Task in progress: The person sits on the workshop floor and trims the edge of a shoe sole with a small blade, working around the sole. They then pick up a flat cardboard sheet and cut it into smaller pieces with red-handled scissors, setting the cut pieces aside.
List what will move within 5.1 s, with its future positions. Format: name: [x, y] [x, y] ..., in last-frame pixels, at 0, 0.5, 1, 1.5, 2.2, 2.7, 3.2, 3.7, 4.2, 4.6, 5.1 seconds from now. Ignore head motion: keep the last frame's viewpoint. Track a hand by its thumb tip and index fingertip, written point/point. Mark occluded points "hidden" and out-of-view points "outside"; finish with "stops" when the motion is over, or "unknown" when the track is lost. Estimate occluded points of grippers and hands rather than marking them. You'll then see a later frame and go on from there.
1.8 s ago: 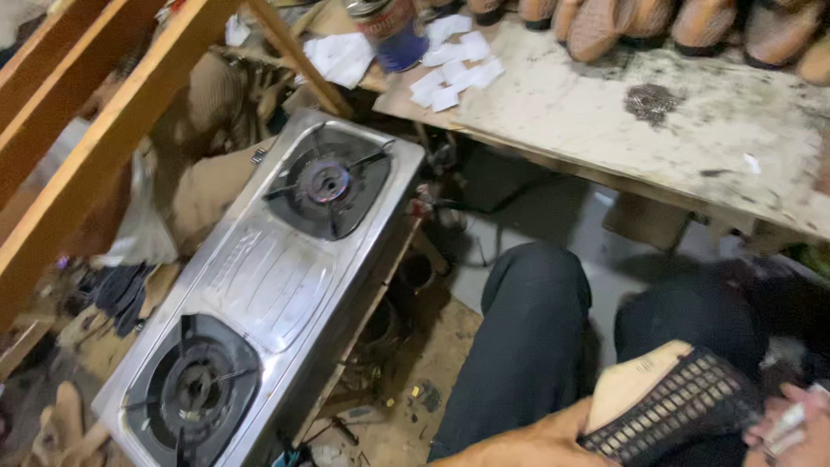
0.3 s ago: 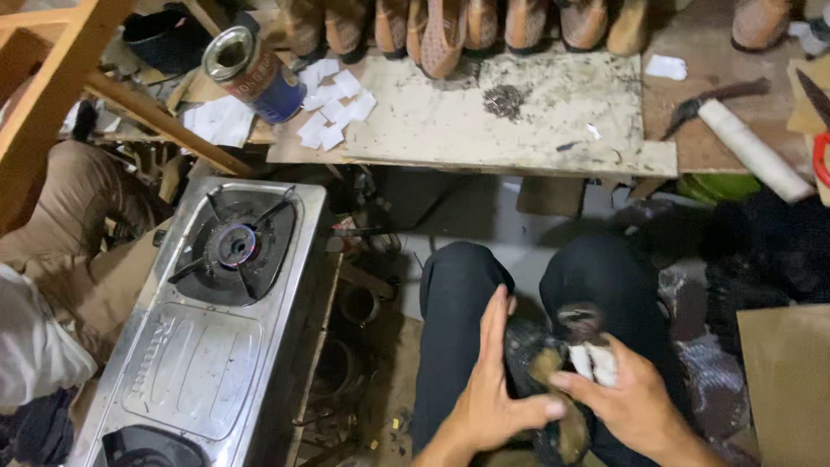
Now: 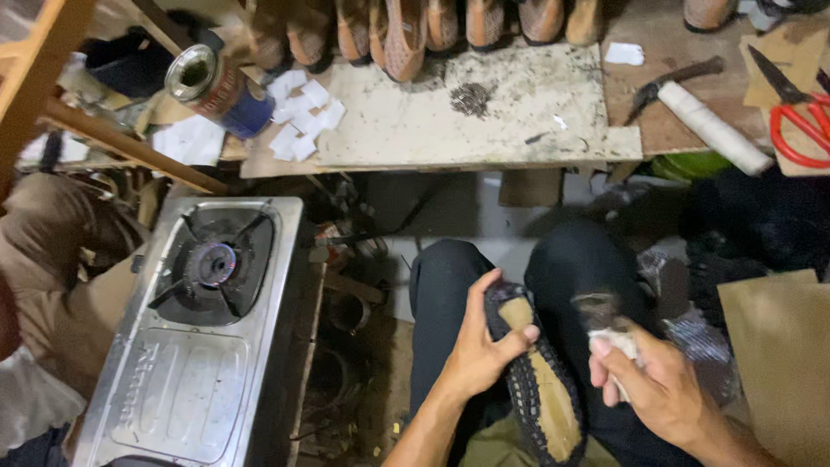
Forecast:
black mesh shoe on a wooden last: [534, 370] [563, 397] [563, 397] [561, 399] [567, 411] [556, 399] [552, 386] [496, 303] [506, 310] [504, 315] [496, 317]
small metal tool with white-wrapped handle: [607, 331] [586, 336] [600, 351] [587, 362] [583, 377] [602, 384] [564, 361] [534, 348] [514, 347] [515, 370] [520, 381]
left hand: [537, 336]/[503, 276] [569, 353]/[550, 290] [568, 346]/[558, 296] [556, 336]/[562, 303] [548, 349]/[557, 321] [517, 307]/[541, 312] [505, 302]/[529, 305] [478, 328]/[472, 294] [482, 334]/[478, 300] [486, 345]/[485, 311] [454, 344]/[461, 315]
right hand: [594, 345]/[589, 343] [635, 381]/[594, 317] [603, 379]/[595, 328] [600, 391]/[591, 328] [596, 410]/[592, 348] [597, 391]/[604, 364] [573, 381]/[578, 378] [534, 360]/[516, 344] [528, 374]/[513, 317] [524, 392]/[512, 338] [546, 412]/[522, 364]

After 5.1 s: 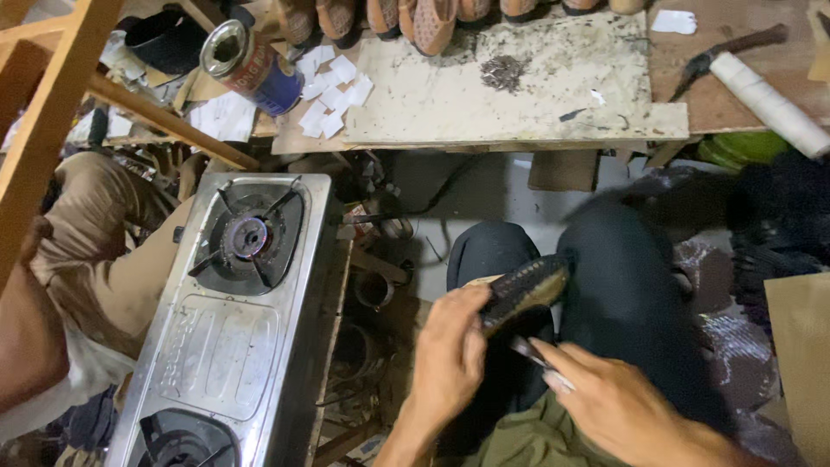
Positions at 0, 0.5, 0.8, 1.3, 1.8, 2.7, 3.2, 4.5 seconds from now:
black mesh shoe on a wooden last: [516, 296] [532, 267] [529, 263] [540, 270] [525, 258] [520, 264] [523, 263] [559, 264]
small metal tool with white-wrapped handle: [538, 363] [609, 394] [603, 399] hidden hidden hidden hidden hidden
hammer with white-wrapped handle: [759, 96] [759, 96] [759, 96] [759, 96] [728, 55] [633, 369] [612, 334] [645, 307]
left hand: [472, 321]/[480, 292] [497, 317]/[479, 258] [495, 310]/[487, 261] [500, 310]/[497, 274] [491, 306]/[471, 250] [493, 312]/[464, 257] [493, 308]/[467, 257] [529, 309]/[511, 246]
right hand: [564, 395]/[541, 346] [616, 406]/[604, 370] [626, 417]/[606, 375] [693, 198]/[697, 154] [692, 153]/[723, 119] [562, 345]/[557, 300] [557, 341]/[551, 300] [649, 340]/[653, 336]

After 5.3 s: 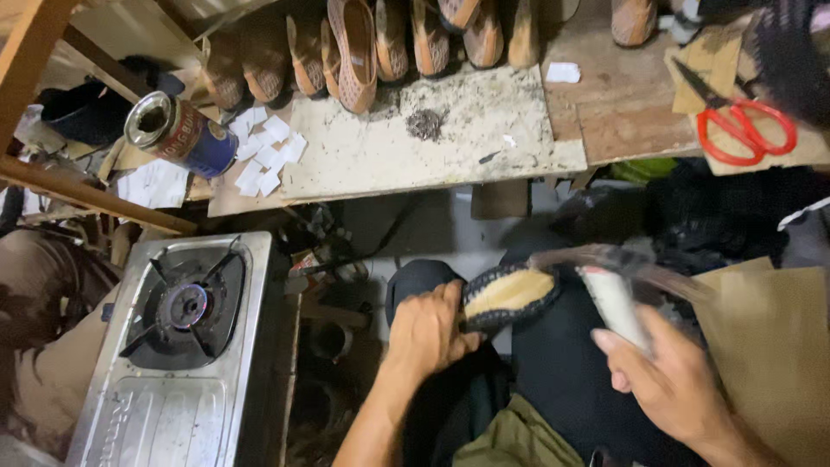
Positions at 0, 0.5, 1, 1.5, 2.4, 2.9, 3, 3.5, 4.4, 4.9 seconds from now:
black mesh shoe on a wooden last: [499, 298] [502, 289] [492, 331] [477, 311] stops
hammer with white-wrapped handle: [616, 306] [605, 375] [616, 182] [623, 129] stops
red-handled scissors: [726, 112] [726, 112] [726, 112] [726, 112] [726, 112] [714, 93] [713, 86] [706, 105] [632, 246] [604, 160]
long tan cardboard sheet: hidden hidden outside outside outside outside outside outside outside [439, 135]
left hand: [477, 339]/[456, 290] [478, 327]/[455, 295] [486, 390]/[461, 328] [432, 311]/[418, 275] [372, 13]/outside outside outside outside outside [458, 229]/[454, 198]
right hand: [598, 339]/[601, 325] [579, 384]/[581, 369] [615, 213]/[628, 171] [581, 276]/[581, 244] [767, 412]/[777, 397] [727, 188]/[728, 162] [724, 169]/[728, 148] [687, 155]/[698, 148] [596, 259]/[608, 252] [552, 226]/[561, 221]

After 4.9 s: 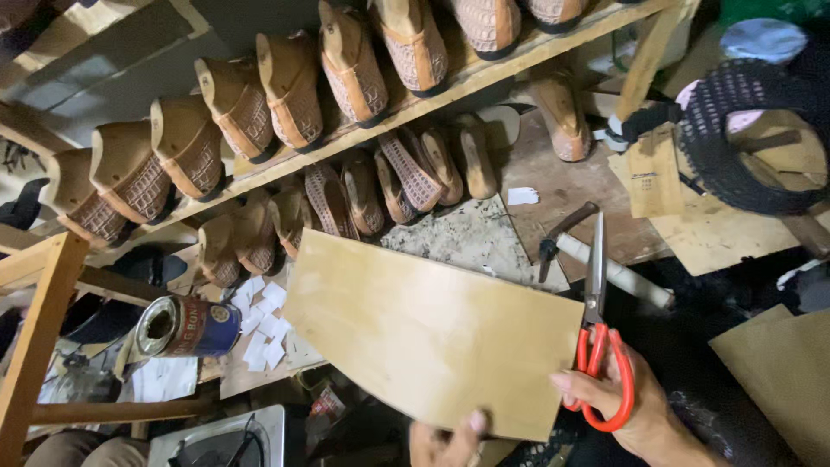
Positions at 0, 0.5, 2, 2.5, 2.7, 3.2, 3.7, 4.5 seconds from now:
red-handled scissors: [595, 324] [598, 280] [542, 375] [536, 380] [531, 376] [522, 396] [528, 377] [533, 365]
long tan cardboard sheet: [428, 335] [381, 361] [326, 387] [322, 391] [320, 394] [291, 403] [324, 405] [295, 422]
left hand: [470, 411]/[458, 370] [487, 370]/[494, 364] [437, 365]/[453, 354] [433, 373]/[439, 361] [430, 375]/[432, 358] [415, 377]/[423, 367] [446, 397]/[456, 378] [443, 396]/[453, 381]
right hand: [565, 378]/[572, 366] [585, 316]/[600, 288] [534, 408]/[546, 384] [535, 411]/[559, 409] [526, 410]/[553, 409] [530, 434]/[533, 428] [520, 407]/[524, 397] [544, 401]/[552, 407]

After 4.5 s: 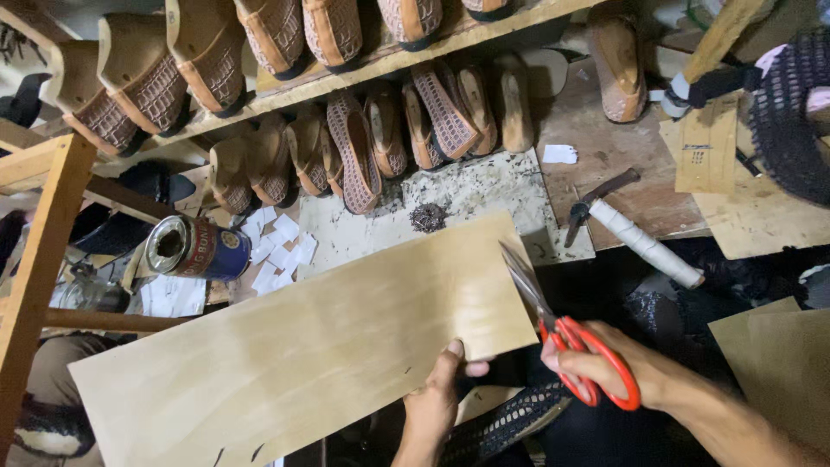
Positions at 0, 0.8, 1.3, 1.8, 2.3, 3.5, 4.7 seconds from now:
red-handled scissors: [555, 327] [513, 253] [522, 301] [522, 310] [523, 311] [539, 287] [519, 311]
long tan cardboard sheet: [318, 353] [354, 306] [295, 302] [324, 298] [340, 292] [353, 308] [341, 287]
left hand: [455, 345]/[464, 331] [451, 309]/[452, 291] [417, 276]/[422, 265] [435, 279]/[444, 268] [448, 282]/[463, 276] [468, 309]/[476, 295] [453, 272]/[461, 268]
right hand: [553, 360]/[558, 366] [513, 282]/[507, 285] [515, 326]/[522, 321] [514, 337]/[521, 324] [515, 335]/[528, 337] [529, 319]/[537, 327] [512, 339]/[516, 324]

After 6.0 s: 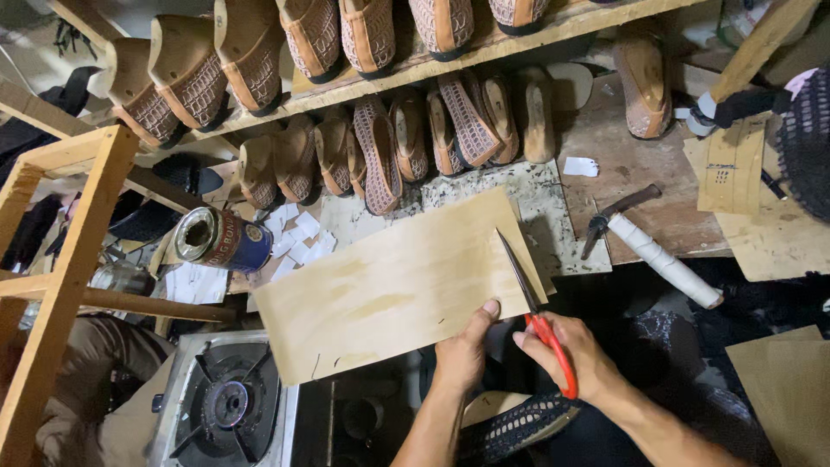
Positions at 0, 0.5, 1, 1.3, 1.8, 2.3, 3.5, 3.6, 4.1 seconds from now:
red-handled scissors: [536, 315] [551, 299] [535, 279] [549, 284] [560, 328] [550, 338] [560, 331] [563, 317] [557, 315]
long tan cardboard sheet: [396, 283] [425, 291] [420, 287] [401, 298] [331, 325] [350, 320] [337, 338] [352, 327] [368, 323]
left hand: [489, 304]/[495, 303] [508, 320]/[509, 303] [500, 311]/[498, 293] [496, 340]/[497, 318] [416, 315]/[431, 322] [437, 318]/[450, 322] [442, 332]/[459, 329] [445, 333]/[456, 326] [453, 340]/[462, 331]
right hand: [519, 338]/[534, 348] [535, 326]/[537, 335] [520, 296]/[520, 296] [533, 310]/[544, 319] [543, 354]/[549, 348] [538, 365]/[544, 350] [550, 359]/[563, 376] [555, 348]/[564, 360] [545, 347]/[563, 361]

